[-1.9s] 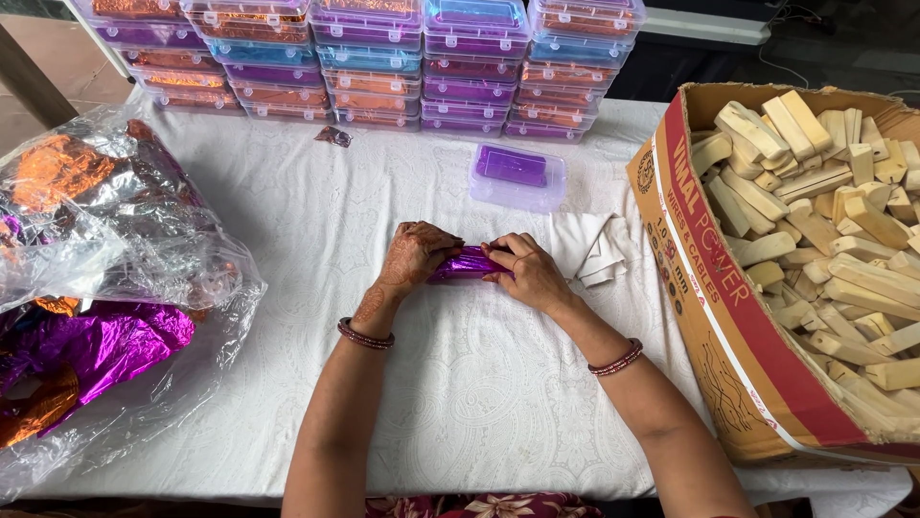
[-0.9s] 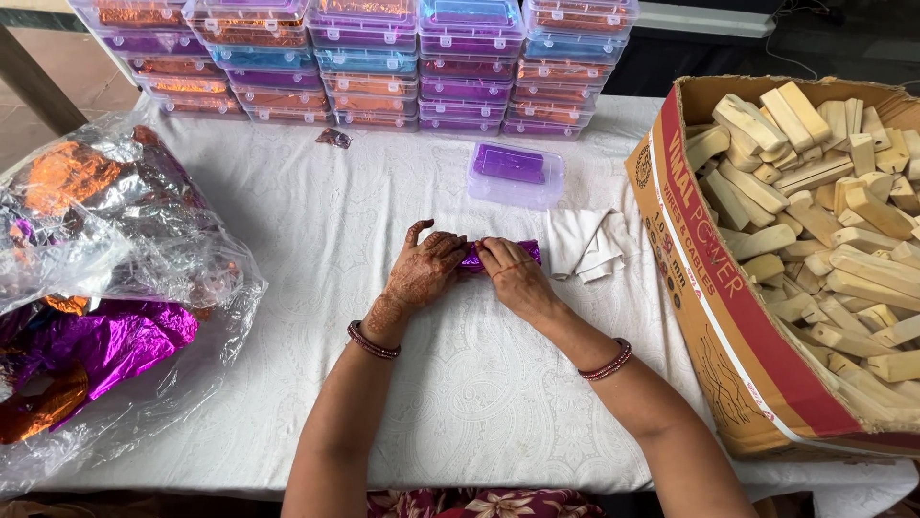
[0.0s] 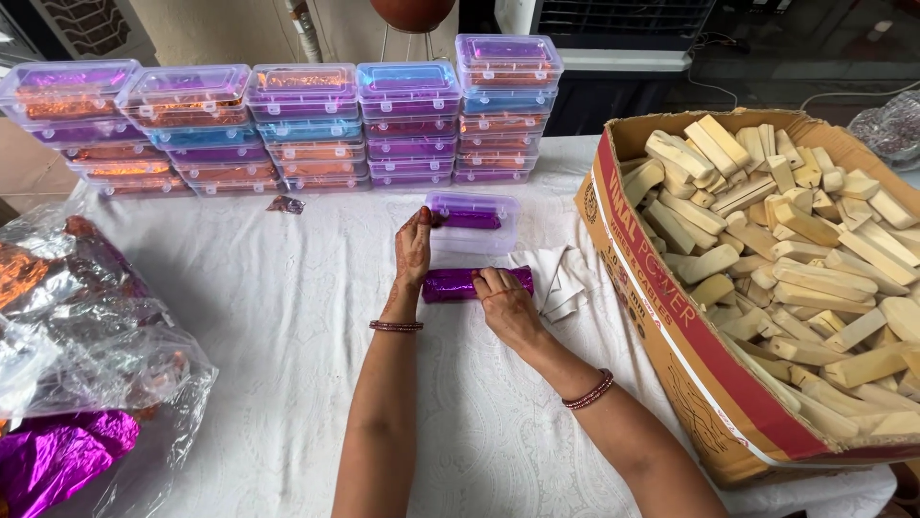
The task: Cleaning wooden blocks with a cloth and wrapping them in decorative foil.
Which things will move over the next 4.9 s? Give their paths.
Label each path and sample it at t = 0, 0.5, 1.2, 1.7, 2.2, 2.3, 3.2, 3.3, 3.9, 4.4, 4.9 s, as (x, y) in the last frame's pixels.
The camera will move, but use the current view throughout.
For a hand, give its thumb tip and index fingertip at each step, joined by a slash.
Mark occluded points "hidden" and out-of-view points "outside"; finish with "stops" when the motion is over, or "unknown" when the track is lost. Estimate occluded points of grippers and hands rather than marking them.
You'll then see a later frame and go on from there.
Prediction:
purple foil-wrapped bundle: (477, 283) (485, 245) (472, 227) stops
left hand: (423, 207)/(442, 217) (413, 215)/(429, 193) (450, 239)/(439, 208) (445, 232)/(437, 216) (443, 234)/(443, 215) (440, 235)/(442, 213) (445, 234)/(441, 220) (445, 234)/(440, 220) (446, 234)/(444, 222) (443, 232)/(442, 229) (441, 232)/(440, 229)
right hand: (482, 287)/(477, 276) (489, 246)/(490, 235) (475, 226)/(472, 213) (472, 226)/(469, 216) (473, 230)/(474, 220) (474, 227)/(472, 219) (476, 226)/(474, 222) (475, 226)/(473, 222) (505, 232)/(504, 224) (500, 226)/(503, 225) (501, 234)/(505, 234)

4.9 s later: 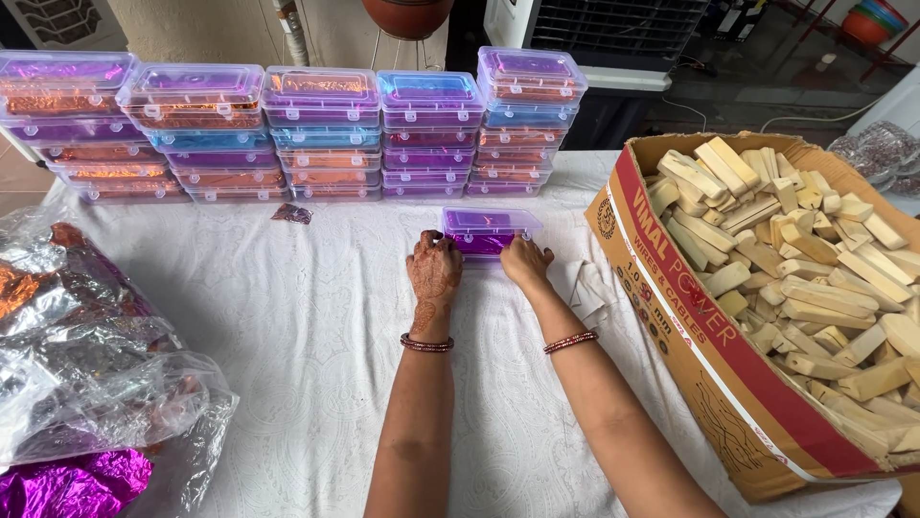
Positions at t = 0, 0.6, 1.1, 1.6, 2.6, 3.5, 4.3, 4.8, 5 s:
clear plastic lidded box: (487, 233) (490, 235) (498, 233) (405, 76) (442, 146) stops
small white cloth: (585, 291) (585, 291) (585, 291) (585, 291) (585, 291) (585, 291) (585, 291) (526, 303) (511, 278)
pale wooden block: hidden hidden hidden hidden hidden hidden (390, 276) (397, 277) (412, 284)
tan wooden block: hidden hidden hidden hidden hidden hidden (520, 466) outside outside
left hand: (455, 248)/(453, 244) (438, 239)/(429, 224) (449, 228)/(430, 210) (392, 219)/(421, 210) (274, 245)/(302, 232) (200, 387)/(194, 373) (345, 322)/(358, 278) (380, 269)/(385, 253) (396, 279)/(401, 261)
right hand: (511, 250)/(513, 250) (493, 267)/(505, 237) (509, 254)/(507, 248) (454, 92)/(451, 94) (464, 53)/(458, 13) (558, 205)/(538, 169) (365, 279)/(381, 228) (501, 266)/(520, 242) (503, 276)/(500, 264)

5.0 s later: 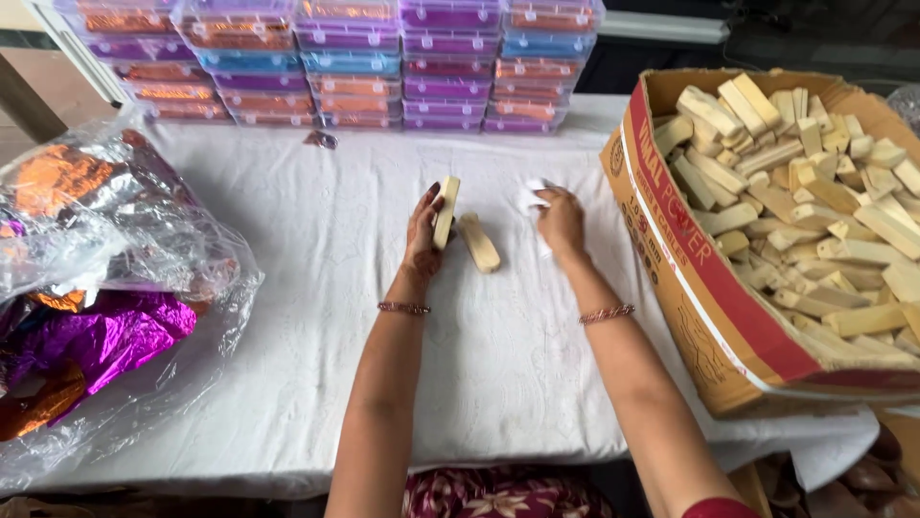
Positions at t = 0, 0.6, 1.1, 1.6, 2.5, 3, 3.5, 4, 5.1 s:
small white cloth: (535, 197) (494, 205) (481, 213) (475, 227) (479, 212) (476, 230) (499, 211) (507, 223) (498, 219)
pale wooden block: (446, 211) (456, 243) (464, 253) (457, 265) (462, 237) (464, 222) (467, 224) (466, 231) (477, 254)
left hand: (431, 204)/(438, 191) (462, 236)/(465, 225) (459, 238)/(467, 220) (442, 229)/(472, 234) (453, 225)/(460, 202) (460, 229)/(467, 206) (464, 221)/(473, 201) (460, 224)/(468, 215) (478, 243)/(488, 229)
right hand: (534, 212)/(532, 200) (491, 221)/(494, 197) (471, 230)/(470, 212) (464, 240)/(466, 213) (448, 248)/(450, 225) (464, 245)/(464, 218) (503, 215)/(501, 196) (501, 208)/(503, 192) (494, 215)/(495, 195)

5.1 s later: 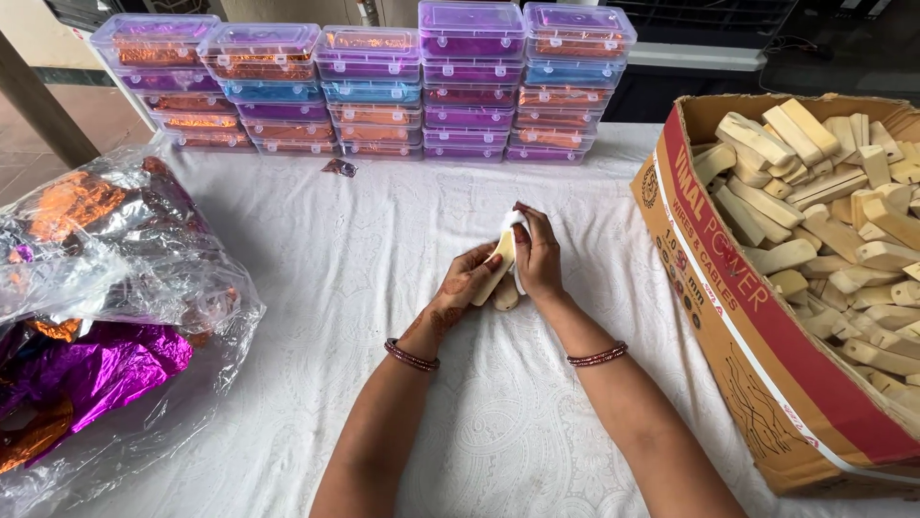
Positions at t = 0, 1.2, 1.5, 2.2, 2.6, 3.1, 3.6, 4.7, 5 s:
small white cloth: (515, 235) (514, 233) (483, 240) (505, 230) (470, 251) (464, 248) (475, 245) (465, 247) (508, 236)
pale wooden block: (493, 268) (487, 263) (477, 278) (487, 274) (480, 269) (471, 264) (462, 257) (472, 261) (475, 262)
left hand: (494, 257)/(503, 242) (488, 254)/(491, 235) (461, 243)/(483, 244) (472, 249)/(497, 262) (444, 244)/(470, 239) (441, 238)/(469, 239) (456, 243)/(465, 226) (451, 242)/(465, 230) (476, 254)/(485, 241)
right hand: (510, 229)/(511, 208) (508, 233)/(508, 210) (467, 262)/(472, 223) (497, 243)/(498, 220) (461, 283)/(453, 241) (457, 274)/(452, 241) (471, 264)/(468, 230) (458, 277)/(448, 244) (499, 234)/(504, 219)

